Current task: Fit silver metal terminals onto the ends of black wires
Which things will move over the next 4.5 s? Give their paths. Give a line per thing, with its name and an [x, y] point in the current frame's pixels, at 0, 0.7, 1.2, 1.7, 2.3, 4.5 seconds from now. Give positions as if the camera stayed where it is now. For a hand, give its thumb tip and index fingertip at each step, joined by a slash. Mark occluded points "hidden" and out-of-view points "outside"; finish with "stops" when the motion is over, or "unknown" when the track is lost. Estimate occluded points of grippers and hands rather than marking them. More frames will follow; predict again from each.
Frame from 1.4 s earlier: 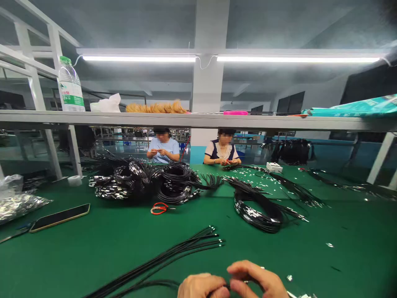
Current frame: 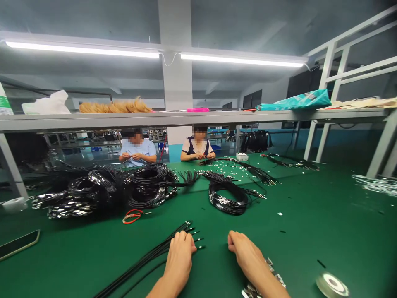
black wire: [152, 271] [151, 284] [147, 292] [148, 280] [144, 290] hidden
left hand: [192, 247]/[196, 251] [200, 260]/[205, 263] [198, 271]/[205, 263] [197, 265]/[200, 279] [193, 265]/[200, 263] unknown
right hand: [232, 247]/[230, 250] [212, 256]/[210, 256] [210, 263]/[204, 272] [244, 246]/[239, 246] [231, 247]/[226, 246] [248, 258]/[243, 259]

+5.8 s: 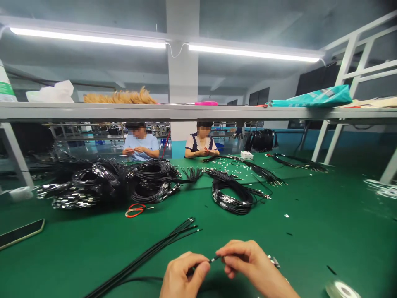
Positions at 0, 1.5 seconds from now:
left hand: [207, 262]/[211, 270] [207, 269]/[207, 281]
right hand: [222, 259]/[217, 259] [220, 246]/[217, 251]

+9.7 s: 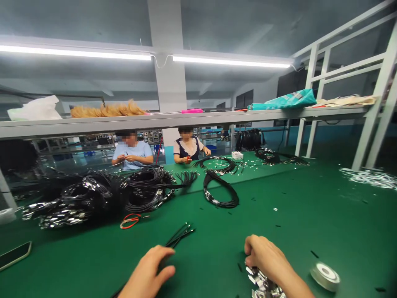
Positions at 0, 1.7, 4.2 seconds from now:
left hand: [170, 272]/[175, 260] [205, 264]/[206, 266] unknown
right hand: [256, 262]/[248, 257] [219, 255]/[217, 256] [217, 254]/[219, 256]

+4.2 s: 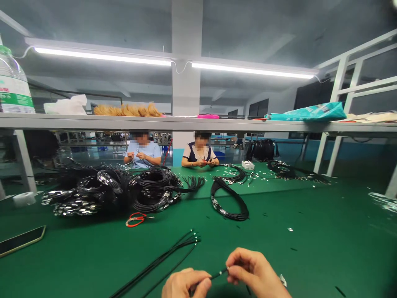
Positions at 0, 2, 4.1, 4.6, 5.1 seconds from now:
right hand: [226, 269]/[228, 271] [265, 272]/[256, 267] [221, 270]/[224, 273] outside [257, 286]/[246, 283]

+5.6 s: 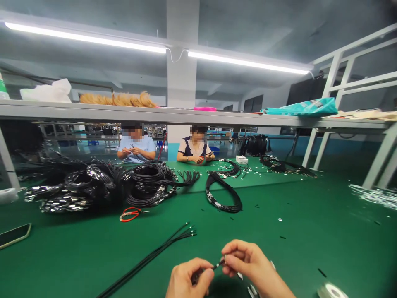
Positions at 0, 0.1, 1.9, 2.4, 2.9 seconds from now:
black wire: [215, 267] [214, 265] [211, 261] [192, 284] hidden
right hand: [224, 257]/[223, 255] [225, 252]/[224, 251] [209, 263]/[207, 264] [219, 254]/[219, 262] outside/[246, 260]

